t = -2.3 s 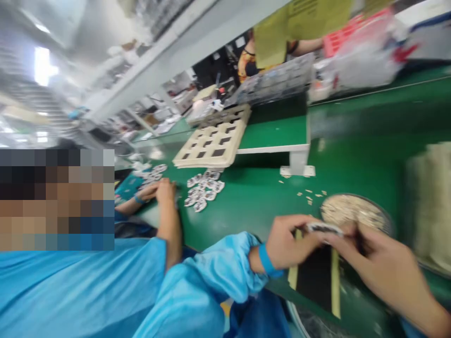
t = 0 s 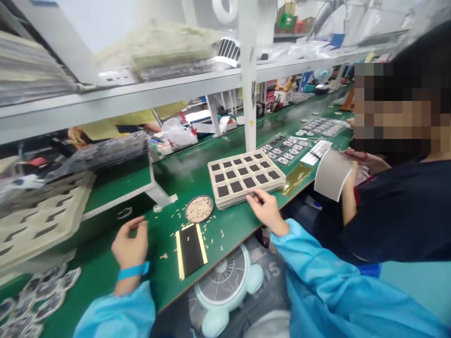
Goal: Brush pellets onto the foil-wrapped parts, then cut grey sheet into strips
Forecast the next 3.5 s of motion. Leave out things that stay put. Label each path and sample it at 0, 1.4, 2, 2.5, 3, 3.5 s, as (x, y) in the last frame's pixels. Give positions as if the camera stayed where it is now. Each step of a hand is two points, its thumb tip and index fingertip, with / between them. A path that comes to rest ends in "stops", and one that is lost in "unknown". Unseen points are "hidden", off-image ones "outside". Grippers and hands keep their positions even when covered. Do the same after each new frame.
beige compartment tray with black openings: (245, 175) hidden outside (165, 24) (162, 30) (165, 34)
black tweezers: (256, 197) (285, 220) (270, 223) (259, 213) stops
right hand: (246, 200)/(245, 193) (275, 221)/(274, 228) (261, 224)/(259, 229) (258, 215)/(253, 214) stops

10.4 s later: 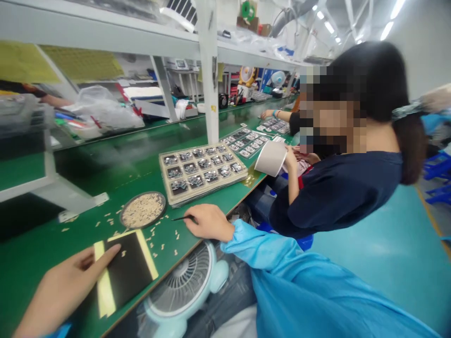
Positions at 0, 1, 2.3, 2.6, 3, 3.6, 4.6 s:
black pad with yellow edges: (125, 269) hidden (91, 241) (51, 248) (69, 246) outside (10, 270)
black tweezers: (185, 218) (192, 226) (192, 221) (192, 221) (114, 237) (109, 237) (115, 226)
right hand: (188, 220)/(187, 217) (186, 226)/(185, 225) (189, 221)/(186, 223) (187, 226)/(187, 223) (111, 243)/(96, 237) (106, 237)/(102, 240) (115, 228)/(113, 225)

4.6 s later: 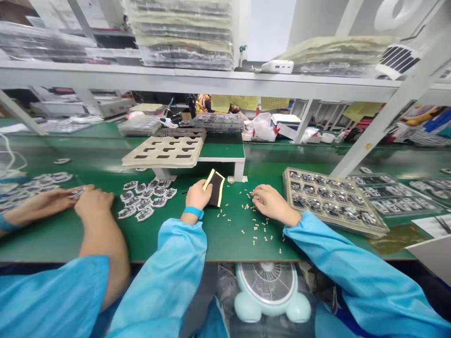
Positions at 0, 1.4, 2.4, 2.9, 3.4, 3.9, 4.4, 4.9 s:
black pad with yellow edges: (214, 189) (212, 180) (216, 185) (215, 191) (215, 196) (206, 199) (226, 202) (252, 202)
round dish of beige pellets: (264, 195) (264, 195) (262, 199) (264, 194) (267, 181) (264, 176) (291, 206) (307, 239)
black tweezers: (253, 197) hidden hidden hidden hidden hidden (197, 188) (197, 188)
right hand: (254, 199)/(251, 196) (235, 198)/(240, 192) (255, 211)/(260, 184) (261, 194)/(263, 182) (262, 188)/(263, 172) (259, 188)/(264, 169) (289, 221)/(294, 188) (310, 257)/(309, 221)

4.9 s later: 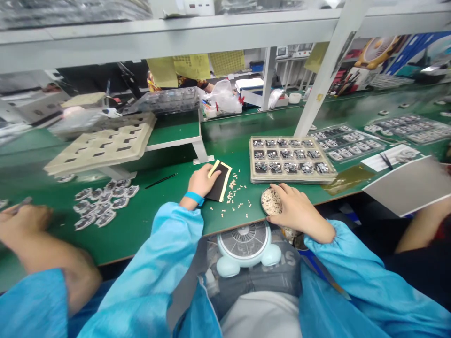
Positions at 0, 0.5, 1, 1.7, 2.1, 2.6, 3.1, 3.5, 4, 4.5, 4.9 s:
black pad with yellow edges: (218, 181) (207, 166) (226, 173) (228, 187) (230, 172) (228, 184) (222, 183) (239, 184) (229, 190) (212, 191) (233, 179)
left hand: (219, 172)/(215, 172) (211, 159)/(207, 158) (229, 166)/(223, 166) (235, 178)/(228, 179) (237, 167)/(229, 168) (233, 179)/(227, 179) (228, 175)/(223, 175) (241, 186)/(238, 185) (224, 191)/(227, 189) (214, 195)/(210, 195) (235, 183)/(229, 185)
right hand: (272, 217)/(271, 186) (270, 220)/(284, 189) (271, 220)/(285, 189) (271, 218)/(284, 190) (270, 219)/(283, 192) stops

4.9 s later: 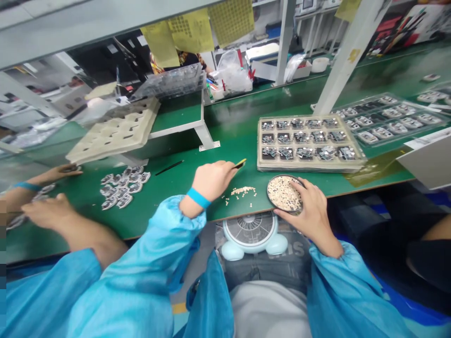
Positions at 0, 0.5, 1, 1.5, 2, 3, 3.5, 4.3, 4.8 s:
black pad with yellow edges: (236, 166) (220, 181) (243, 170) (205, 174) (209, 194) (225, 192) (244, 190) (278, 191) (309, 209)
round dish of beige pellets: (285, 193) (285, 194) (287, 194) (286, 194) (313, 212) (328, 241) (306, 229) (298, 217) (324, 221)
left hand: (238, 170)/(232, 173) (223, 186)/(219, 185) (248, 172)/(244, 176) (208, 163)/(206, 166) (212, 193)/(206, 189) (228, 193)/(220, 185) (246, 191)/(239, 183) (281, 192)/(275, 186) (310, 210)/(304, 202)
right hand: (277, 210)/(292, 183) (277, 210)/(292, 180) (279, 208)/(295, 181) (278, 208)/(294, 181) (303, 228)/(322, 197) (319, 257)/(337, 226) (298, 247)/(314, 227) (288, 231)/(308, 221) (306, 232)/(330, 227)

